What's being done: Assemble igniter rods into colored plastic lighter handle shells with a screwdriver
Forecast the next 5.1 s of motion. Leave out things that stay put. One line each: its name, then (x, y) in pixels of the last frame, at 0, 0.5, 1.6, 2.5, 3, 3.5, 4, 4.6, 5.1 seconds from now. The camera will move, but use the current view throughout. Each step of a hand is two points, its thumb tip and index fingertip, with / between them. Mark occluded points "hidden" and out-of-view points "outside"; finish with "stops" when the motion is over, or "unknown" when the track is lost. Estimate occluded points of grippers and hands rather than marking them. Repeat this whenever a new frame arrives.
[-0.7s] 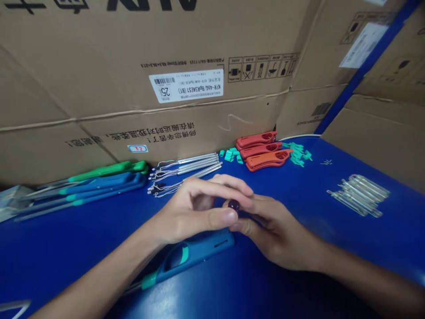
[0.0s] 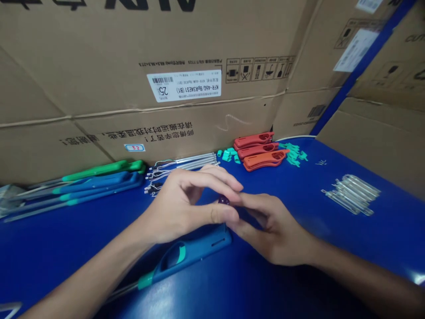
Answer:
purple-handled screwdriver: (223, 202) hidden (227, 214) (243, 208) (254, 184) (229, 192) (232, 190) (229, 195) (230, 198)
blue handle shell cover half: (195, 249) (195, 250) (183, 263) (209, 248) (219, 245) hidden hidden hidden hidden
metal igniter rod with wires: (122, 292) (117, 296) (113, 306) hidden hidden hidden hidden hidden hidden
green plastic trigger: (181, 254) (181, 255) (174, 262) hidden hidden hidden hidden hidden hidden
green plastic collar: (145, 281) (144, 283) (136, 291) stops
left hand: (245, 220)/(244, 207) (235, 207)/(255, 201) (245, 271)/(232, 196) (226, 231)/(227, 238) (226, 234)/(220, 238) (227, 237)/(219, 239) (222, 246)/(219, 253) (224, 234)/(215, 239) (224, 234)/(217, 240)
right hand: (224, 229)/(214, 219) (228, 218)/(216, 210) (221, 222)/(222, 207) (214, 225)/(221, 219) (228, 205)/(236, 183) (225, 206)/(228, 200) (226, 202)/(231, 198) (226, 204)/(228, 202) (226, 203)/(234, 211)

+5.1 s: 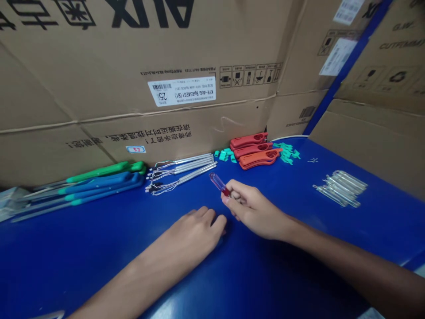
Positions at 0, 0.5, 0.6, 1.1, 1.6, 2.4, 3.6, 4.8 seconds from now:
purple-handled screwdriver: (226, 192) (227, 190) (227, 190) (224, 196) (222, 198) (233, 201) (313, 150) hidden
blue handle shell cover half: hidden hidden hidden hidden hidden (194, 258) (200, 249) hidden
green plastic collar: (141, 267) (141, 267) (141, 267) (141, 267) (141, 267) (141, 267) (151, 258) hidden
left hand: (221, 227)/(214, 233) (216, 241)/(214, 248) (217, 237)/(213, 244) (220, 229)/(214, 237) (219, 226)/(212, 233) (219, 195)/(212, 221) (164, 262)/(172, 245) unknown
right hand: (221, 198)/(229, 204) (222, 197)/(229, 202) (222, 197)/(228, 202) (220, 202)/(226, 207) (219, 203)/(224, 208) (215, 220)/(222, 217) (299, 154)/(310, 162) unknown

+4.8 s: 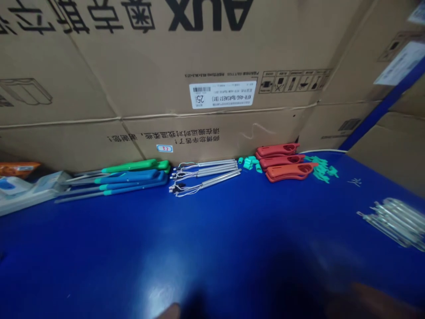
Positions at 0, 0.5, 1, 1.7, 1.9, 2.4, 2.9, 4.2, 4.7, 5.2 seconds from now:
purple-handled screwdriver: hidden hidden hidden (252, 265) (250, 272) (265, 268) (299, 209) (279, 247) (284, 214) (266, 216)
blue handle shell cover half: hidden hidden hidden (263, 261) (259, 269) (251, 252) (288, 225) (279, 291) (288, 252) (293, 230)
blue handle shell base half: hidden hidden hidden hidden hidden (239, 268) (238, 292) stops
metal igniter rod with wires: hidden hidden hidden (191, 263) (187, 264) (195, 265) (198, 239) (172, 264) (153, 255) (175, 248)

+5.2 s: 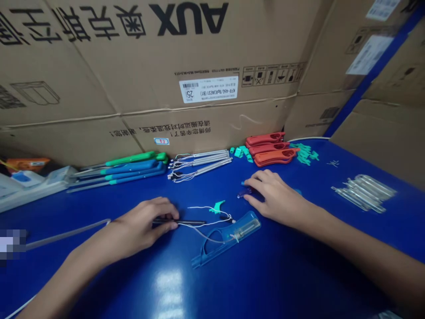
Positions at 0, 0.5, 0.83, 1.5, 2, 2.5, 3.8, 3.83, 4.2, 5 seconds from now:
blue handle shell cover half: (267, 197) (274, 189) stops
metal igniter rod with wires: (174, 222) (177, 218) (176, 218) (177, 212) (178, 215) stops
left hand: (176, 223)/(178, 220) (185, 222)/(188, 215) (191, 221)/(191, 219) (190, 214)/(191, 211) (192, 218)/(193, 213) (192, 218)/(198, 214) (194, 218)/(204, 210) (194, 218)/(205, 210) (198, 220)/(204, 217) (200, 226)/(209, 214)
right hand: (246, 196)/(244, 189) (232, 216)/(226, 212) (237, 214)/(231, 210) (233, 213)/(237, 218) (231, 214)/(236, 214) (232, 214)/(234, 215) (230, 222)/(230, 223) (230, 222)/(230, 223) (229, 225)/(229, 224) (228, 226)/(229, 226)

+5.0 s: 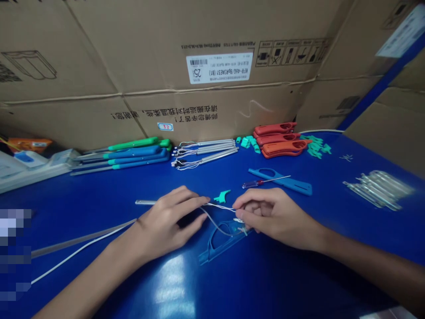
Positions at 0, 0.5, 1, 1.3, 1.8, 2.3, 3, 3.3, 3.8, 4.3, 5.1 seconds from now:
metal igniter rod with wires: (183, 204) (184, 206) (187, 209) (189, 210) (189, 209) (204, 216) (208, 220) (208, 221) (203, 224) (202, 223) (192, 207)
clear gas tank tube: hidden hidden hidden hidden hidden (241, 219) (245, 218) (247, 220) (247, 220) (249, 221) (254, 206)
left hand: (205, 213)/(214, 202) (208, 210)/(219, 200) (208, 213)/(221, 203) (212, 218)/(221, 213) (202, 213)/(216, 197) (217, 220)/(223, 214) (223, 223)/(228, 218) (222, 221)/(230, 218) (221, 223)/(230, 222) (221, 223)/(235, 218) (204, 206)/(212, 205)
right hand: (235, 214)/(235, 215) (234, 215)/(233, 217) (233, 217)/(231, 216) (231, 219)/(230, 216) (232, 215)/(230, 211) (231, 233)/(223, 215) (236, 223)/(227, 222) (235, 220)/(228, 223) (235, 219)/(227, 223) (234, 219)/(228, 228) (244, 213)/(238, 211)

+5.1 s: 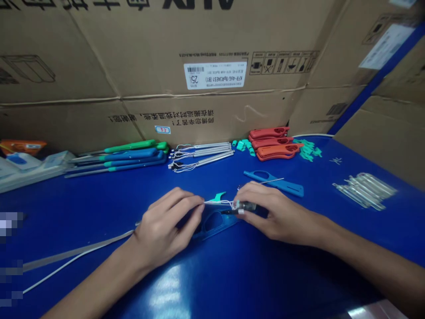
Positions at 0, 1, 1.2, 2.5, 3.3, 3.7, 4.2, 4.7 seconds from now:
blue handle shell base half: (220, 222) (220, 222) (220, 222) (220, 222) (229, 225) (228, 225) stops
metal igniter rod with wires: (187, 208) (168, 228) (168, 229) (168, 221) (175, 217) (173, 205) (180, 127) (180, 171)
clear gas tank tube: (247, 206) (239, 228) (239, 234) (354, 193) hidden hidden hidden hidden
left hand: (200, 207)/(207, 206) (219, 232)/(223, 237) (219, 234)/(221, 243) (184, 222)/(192, 198) (187, 215)/(190, 219) (184, 205)/(186, 208) (184, 120)/(181, 122) (189, 174)/(187, 173)
right hand: (238, 214)/(233, 213) (232, 237)/(228, 237) (233, 241)/(232, 242) (348, 185)/(356, 186) (244, 233)/(238, 218) (235, 231)/(233, 212) (238, 222)/(232, 213) (243, 211)/(238, 205)

